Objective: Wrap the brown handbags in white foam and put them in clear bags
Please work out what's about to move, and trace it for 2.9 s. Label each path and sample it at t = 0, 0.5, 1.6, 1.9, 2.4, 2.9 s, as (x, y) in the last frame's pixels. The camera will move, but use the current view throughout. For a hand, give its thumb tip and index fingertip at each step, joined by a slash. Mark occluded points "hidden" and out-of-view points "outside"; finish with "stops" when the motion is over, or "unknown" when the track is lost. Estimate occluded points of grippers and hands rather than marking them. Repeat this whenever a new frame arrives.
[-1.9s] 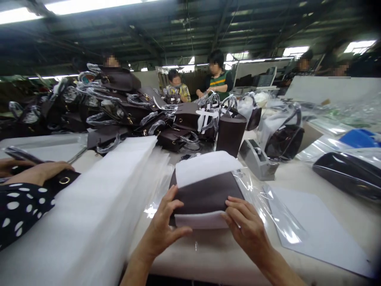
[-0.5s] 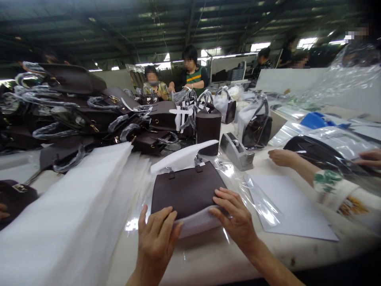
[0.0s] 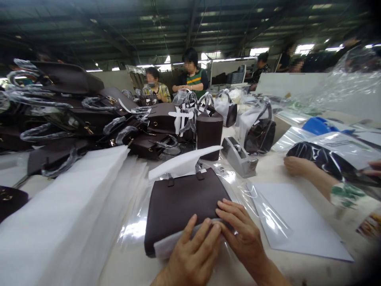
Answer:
white foam sheet: (183, 162) (179, 162) (188, 207) (188, 206) (192, 204) (192, 205)
left hand: (214, 254)/(224, 242) (214, 242)/(220, 225) (207, 236)/(213, 225) (207, 230)/(206, 223) (219, 248)/(221, 230) (217, 232)/(224, 220)
right hand: (221, 223)/(217, 217) (200, 158)/(194, 145) (233, 230)/(216, 226) (231, 236)/(217, 228) (231, 234)/(217, 228) (229, 231)/(232, 209)

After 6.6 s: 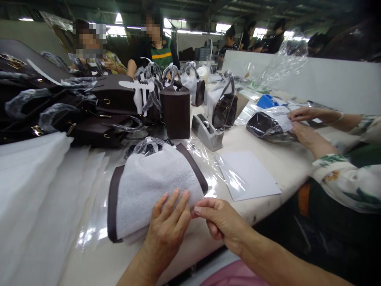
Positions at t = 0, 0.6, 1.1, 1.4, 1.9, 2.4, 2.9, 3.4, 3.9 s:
dark brown handbag: (156, 192) (157, 189) (160, 189) (155, 191) (155, 195) (146, 201) (145, 200) (148, 202) (153, 195)
white foam sheet: (155, 189) (157, 186) (159, 187) (144, 191) (152, 189) (146, 192) (143, 197) (146, 199) (149, 192)
strip of clear tape: (194, 214) (193, 212) (206, 200) hidden hidden hidden hidden hidden hidden
left hand: (187, 214)/(191, 211) (191, 211)/(192, 211) (189, 210)/(192, 211) (178, 222)/(183, 217) (128, 247)/(112, 256) (120, 253)/(117, 256) (119, 233)/(116, 240) (121, 229)/(113, 227) (121, 240)/(116, 220)
right hand: (195, 208)/(196, 209) (195, 208)/(201, 207) (207, 194)/(210, 193) (175, 172)/(161, 171) (141, 229)/(123, 217) (144, 220)/(120, 211) (147, 229)/(109, 233) (153, 234)/(119, 251) (149, 240)/(125, 247)

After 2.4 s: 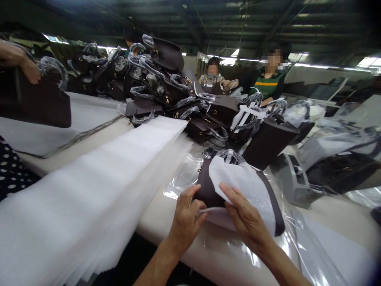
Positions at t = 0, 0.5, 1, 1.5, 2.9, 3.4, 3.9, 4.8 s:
dark brown handbag: (238, 193) (239, 192) (235, 195) (238, 193) hidden hidden (227, 191) (234, 189)
white foam sheet: (241, 188) (239, 189) (234, 191) (236, 189) hidden hidden (227, 191) (234, 189)
strip of clear tape: hidden hidden hidden hidden hidden (324, 204) (327, 206) (207, 222)
left hand: (205, 210)/(205, 210) (208, 198)/(206, 200) (206, 197)/(203, 192) (205, 203)/(208, 189) unknown
right hand: (229, 204)/(220, 186) (229, 212)/(220, 194) (226, 219)/(209, 208) (220, 220)/(206, 209) unknown

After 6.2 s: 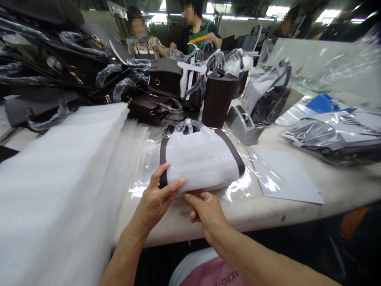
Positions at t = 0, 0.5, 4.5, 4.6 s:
dark brown handbag: (201, 161) (202, 162) (243, 138) (282, 128)
white foam sheet: (201, 161) (201, 162) (243, 134) (316, 115)
left hand: (174, 190)/(183, 181) (174, 190)/(183, 181) (210, 113)/(198, 127) (248, 76)/(220, 95)
right hand: (185, 194)/(186, 197) (188, 208)/(187, 208) (286, 155)/(251, 140) (378, 97)/(311, 100)

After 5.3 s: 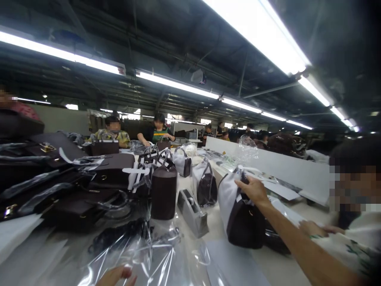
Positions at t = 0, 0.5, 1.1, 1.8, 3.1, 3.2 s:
dark brown handbag: (241, 213) (239, 167) (183, 148) (182, 163) (182, 167) (182, 167)
white foam sheet: (229, 199) (227, 160) (176, 143) (176, 154) (183, 164) (183, 164)
dark brown handbag: (116, 172) (116, 172) (116, 172) (116, 172) (111, 185) (106, 191)
right hand: (236, 180)/(242, 184) (248, 131)/(248, 133) (183, 131)/(186, 134) (175, 149)/(179, 151) (153, 188)/(148, 184) (152, 189)/(147, 183)

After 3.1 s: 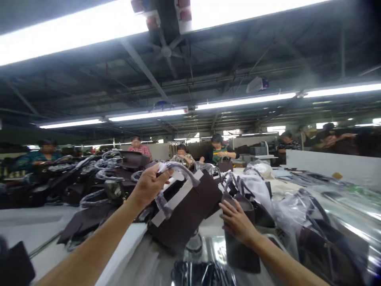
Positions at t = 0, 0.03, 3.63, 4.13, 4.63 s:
dark brown handbag: (186, 210) (183, 216) hidden outside outside
white foam sheet: (119, 254) (119, 254) outside outside (181, 267)
left hand: (174, 171)/(169, 178) (169, 176)/(164, 183) outside unknown

